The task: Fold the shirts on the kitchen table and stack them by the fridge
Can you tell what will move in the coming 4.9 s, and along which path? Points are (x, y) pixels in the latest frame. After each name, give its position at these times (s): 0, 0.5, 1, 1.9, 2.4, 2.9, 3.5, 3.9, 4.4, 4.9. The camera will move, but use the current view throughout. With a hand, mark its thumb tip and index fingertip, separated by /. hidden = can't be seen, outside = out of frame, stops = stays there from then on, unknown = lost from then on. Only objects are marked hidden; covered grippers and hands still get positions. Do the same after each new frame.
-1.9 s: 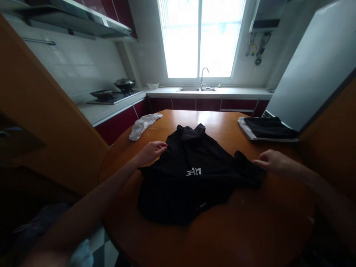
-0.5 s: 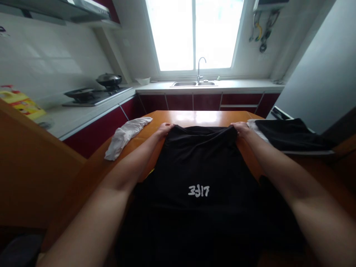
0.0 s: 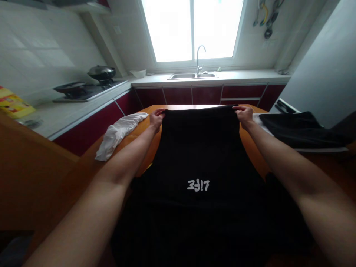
black T-shirt with white LIFE print: (199, 177) (198, 176) (199, 174) (200, 178) (200, 175) (198, 169) (199, 177) (201, 183) (198, 172) (199, 169)
left hand: (166, 114)/(165, 110) (173, 122)/(173, 113) (176, 120)/(175, 117) (169, 118)/(169, 116) (183, 123)/(181, 119) (184, 153)/(188, 141) outside outside (141, 177)/(137, 168) (133, 176)/(132, 186)
right hand: (235, 112)/(233, 108) (223, 120)/(223, 117) (223, 117)/(222, 118) (225, 113)/(227, 112) (210, 121)/(214, 117) (225, 140)/(223, 133) (257, 258)/(255, 263) outside (257, 175)/(252, 173) (258, 183)/(252, 180)

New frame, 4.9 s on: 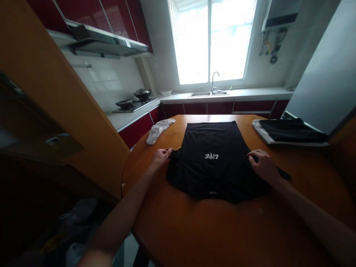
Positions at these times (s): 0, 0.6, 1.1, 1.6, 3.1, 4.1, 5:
black T-shirt with white LIFE print: (211, 154) (212, 153) (211, 154) (213, 153) (211, 160) (210, 167) (210, 162)
left hand: (172, 149)/(169, 157) (164, 152)/(164, 148) (172, 161)/(166, 167) (206, 200)/(209, 196) (211, 141)/(210, 135) (211, 130)/(210, 127) (200, 132)/(198, 129)
right hand: (250, 157)/(247, 157) (249, 159)/(246, 159) (246, 161)/(241, 161) (230, 204)/(228, 200) (217, 143)/(218, 136) (216, 130)/(218, 126) (230, 133)/(232, 130)

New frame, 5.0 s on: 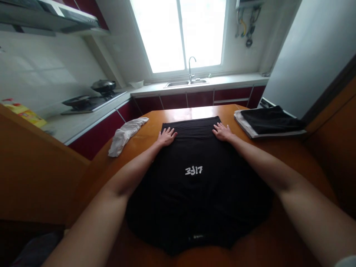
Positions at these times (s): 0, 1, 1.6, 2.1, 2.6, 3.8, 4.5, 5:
black T-shirt with white LIFE print: (194, 165) (194, 171) (194, 164) (194, 165) (195, 166) (194, 167) (194, 170) (194, 173)
left hand: (179, 132)/(176, 128) (183, 219)/(190, 194) (173, 168)/(167, 157) (179, 173)/(174, 160) (197, 192)/(194, 171) (223, 265)/(229, 246) (224, 266)/(236, 261) (222, 258)/(234, 252)
right hand: (212, 129)/(214, 125) (220, 213)/(210, 192) (210, 168)/(212, 156) (206, 173)/(207, 159) (202, 180)/(202, 165) (223, 166)/(221, 154) (236, 189)/(235, 190) (211, 178)/(209, 169)

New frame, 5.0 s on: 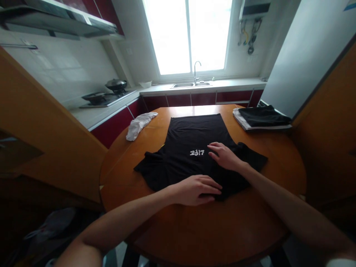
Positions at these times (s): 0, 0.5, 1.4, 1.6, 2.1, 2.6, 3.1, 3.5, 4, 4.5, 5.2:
left hand: (215, 197)/(223, 195) (196, 166)/(195, 153) (191, 180)/(198, 164) (189, 187)/(196, 170) (173, 157)/(176, 148) (152, 158)/(147, 159) (154, 159)/(150, 160) (158, 152)/(158, 148) (174, 160)/(177, 151) (171, 153)/(176, 149) (177, 157)/(179, 148)
right hand: (210, 155)/(208, 151) (202, 162)/(205, 149) (208, 164)/(217, 152) (209, 166)/(219, 155) (207, 163)/(208, 165) (207, 166)/(206, 167) (207, 165)/(205, 166) (186, 164)/(184, 166) (176, 163)/(174, 163) (179, 161)/(176, 162) (186, 164)/(179, 156)

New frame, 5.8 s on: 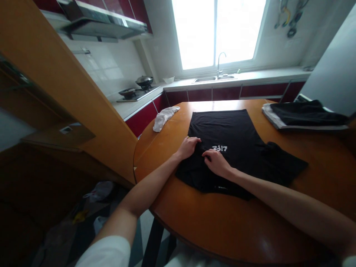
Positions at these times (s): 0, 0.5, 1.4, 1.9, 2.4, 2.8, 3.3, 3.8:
left hand: (196, 143)/(202, 142) (197, 141)/(202, 139) (199, 145)/(203, 146) (199, 147)/(204, 142) (198, 145)/(199, 138) (192, 139)/(193, 135) (197, 144)/(200, 136) (202, 149)/(205, 142)
right hand: (206, 157)/(201, 157) (206, 158)/(201, 158) (201, 163)/(199, 163) (201, 163)/(199, 164) (199, 164)/(199, 165) (200, 162)/(196, 155) (197, 166)/(194, 164) (200, 167)/(199, 168)

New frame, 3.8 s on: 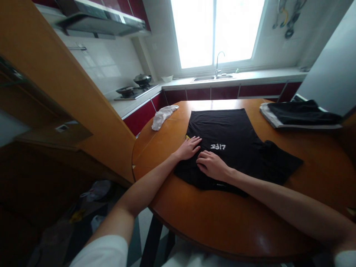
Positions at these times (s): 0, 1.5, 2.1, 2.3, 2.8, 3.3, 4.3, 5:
left hand: (200, 147)/(203, 141) (200, 148)/(204, 141) (188, 133)/(191, 133) (192, 138)/(195, 136) (202, 150)/(203, 141) (202, 151)/(202, 139) (203, 153)/(204, 141) (204, 148)/(205, 135)
right hand: (198, 165)/(197, 166) (204, 163)/(202, 165) (182, 185)/(178, 167) (178, 192)/(174, 172) (200, 171)/(197, 159) (200, 170)/(199, 161) (266, 131)/(263, 130) (282, 154)/(283, 153)

